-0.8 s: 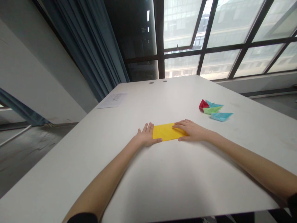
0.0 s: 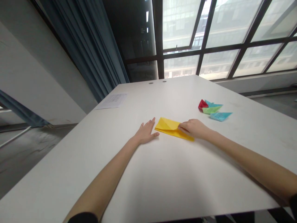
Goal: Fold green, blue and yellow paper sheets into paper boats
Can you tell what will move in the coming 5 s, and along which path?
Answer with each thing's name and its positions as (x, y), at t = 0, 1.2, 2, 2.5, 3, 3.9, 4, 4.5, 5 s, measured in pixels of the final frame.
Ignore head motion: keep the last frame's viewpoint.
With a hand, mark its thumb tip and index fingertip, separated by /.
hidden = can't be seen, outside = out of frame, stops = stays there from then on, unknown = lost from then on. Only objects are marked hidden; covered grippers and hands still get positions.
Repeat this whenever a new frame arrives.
left hand: (159, 134)/(155, 119) (158, 129)/(151, 119) (153, 127)/(155, 126) (151, 128)/(155, 129) (166, 130)/(166, 127) (166, 142)/(159, 126) (166, 142)/(159, 125) (166, 142)/(159, 125) (163, 146)/(159, 124)
right hand: (180, 128)/(180, 130) (184, 125)/(187, 125) (187, 124)/(184, 124) (191, 123)/(184, 126) (177, 134)/(172, 127) (182, 143)/(180, 125) (185, 144)/(181, 124) (179, 144)/(173, 131) (177, 140)/(176, 139)

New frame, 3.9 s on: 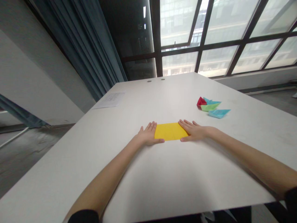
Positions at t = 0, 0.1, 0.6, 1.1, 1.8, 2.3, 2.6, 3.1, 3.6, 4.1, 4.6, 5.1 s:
yellow paper sheet: (170, 131) (170, 131) (170, 132) (169, 131) (175, 129) (177, 130) (173, 129) (170, 124) (170, 130) stops
left hand: (164, 140)/(157, 124) (164, 140)/(157, 123) (164, 140)/(157, 124) (161, 144)/(157, 123) (157, 133)/(158, 124) (154, 125)/(153, 125) (151, 124)/(150, 124) (146, 126)/(147, 124) (144, 125)/(146, 125) (153, 124)/(153, 125) (167, 132)/(165, 128) (170, 135)/(167, 125)
right hand: (181, 141)/(178, 123) (183, 142)/(179, 122) (177, 142)/(172, 129) (175, 138)/(174, 137) (182, 115)/(180, 119) (187, 112)/(183, 116) (186, 124)/(183, 114) (188, 122)/(187, 121) (191, 122)/(186, 123) (186, 124)/(181, 125) (176, 132)/(173, 128) (173, 144)/(169, 133)

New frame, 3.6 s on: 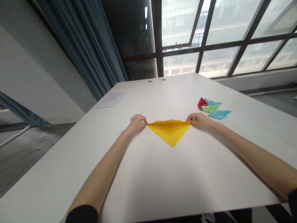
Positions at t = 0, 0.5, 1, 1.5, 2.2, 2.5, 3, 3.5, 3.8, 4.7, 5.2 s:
left hand: (144, 125)/(147, 124) (154, 124)/(154, 125) (167, 131)/(166, 127) (170, 135)/(168, 125) (171, 137)/(168, 124) unknown
right hand: (192, 122)/(187, 123) (187, 123)/(181, 125) (177, 131)/(174, 128) (174, 143)/(170, 132) (174, 149)/(168, 130) (174, 149)/(167, 129) (174, 135)/(172, 123) (177, 135)/(180, 120) (178, 135)/(182, 120) (178, 142)/(171, 131) (178, 142)/(174, 135)

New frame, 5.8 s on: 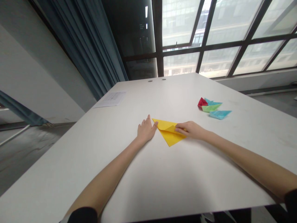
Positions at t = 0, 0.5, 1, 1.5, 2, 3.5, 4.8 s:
left hand: (157, 122)/(149, 115) (162, 126)/(151, 118) (161, 130)/(154, 122) (157, 127)/(156, 122) (154, 125)/(155, 123) (168, 136)/(168, 130) (164, 137)/(166, 130)
right hand: (176, 130)/(176, 131) (182, 114)/(181, 117) (189, 115)/(191, 117) (187, 121)/(186, 115) (186, 123)/(185, 118) (177, 132)/(174, 133) (182, 139)/(175, 143)

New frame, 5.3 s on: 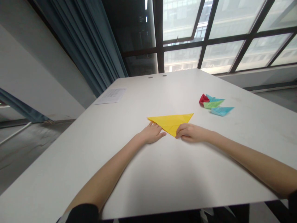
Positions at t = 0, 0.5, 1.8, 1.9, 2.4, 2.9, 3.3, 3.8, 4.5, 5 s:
yellow paper sheet: (172, 123) (172, 123) (173, 123) (173, 123) (173, 123) (171, 124) (172, 124) (173, 124) (174, 125) (171, 114)
left hand: (165, 134)/(167, 126) (166, 134)/(167, 127) (161, 124)/(157, 117) unknown
right hand: (183, 136)/(177, 141) (183, 136)/(177, 141) (185, 137)/(178, 142) (185, 137)/(179, 141) (184, 136)/(178, 141) (174, 127)/(171, 120) (179, 125)/(180, 114) (184, 122)/(185, 113) (184, 122)/(183, 114) (192, 112)/(193, 105)

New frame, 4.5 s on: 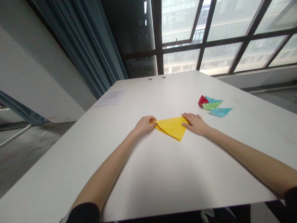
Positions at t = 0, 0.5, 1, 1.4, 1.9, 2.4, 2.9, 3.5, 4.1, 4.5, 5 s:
yellow paper sheet: (173, 126) (170, 115) (170, 117) (171, 125) (168, 118) (171, 119) (170, 120) (171, 120) (172, 119) (174, 122) (174, 129)
left hand: (156, 124)/(157, 122) (155, 117)/(154, 121) (159, 118)/(159, 120) (162, 121)/(162, 120) (158, 116)/(161, 113) (158, 116)/(150, 106) (160, 119)/(160, 113) (159, 118)/(159, 113) (163, 117)/(163, 115) (163, 118)/(164, 116) (169, 120)/(171, 121)
right hand: (183, 124)/(182, 115) (190, 113)/(191, 106) (186, 115)/(185, 109) (182, 125)/(179, 120) (184, 118)/(184, 106) (185, 117)/(182, 111) (184, 117)/(182, 113) (184, 116)/(181, 115) (180, 118)/(179, 117) (182, 122)/(180, 122) (181, 123)/(180, 123)

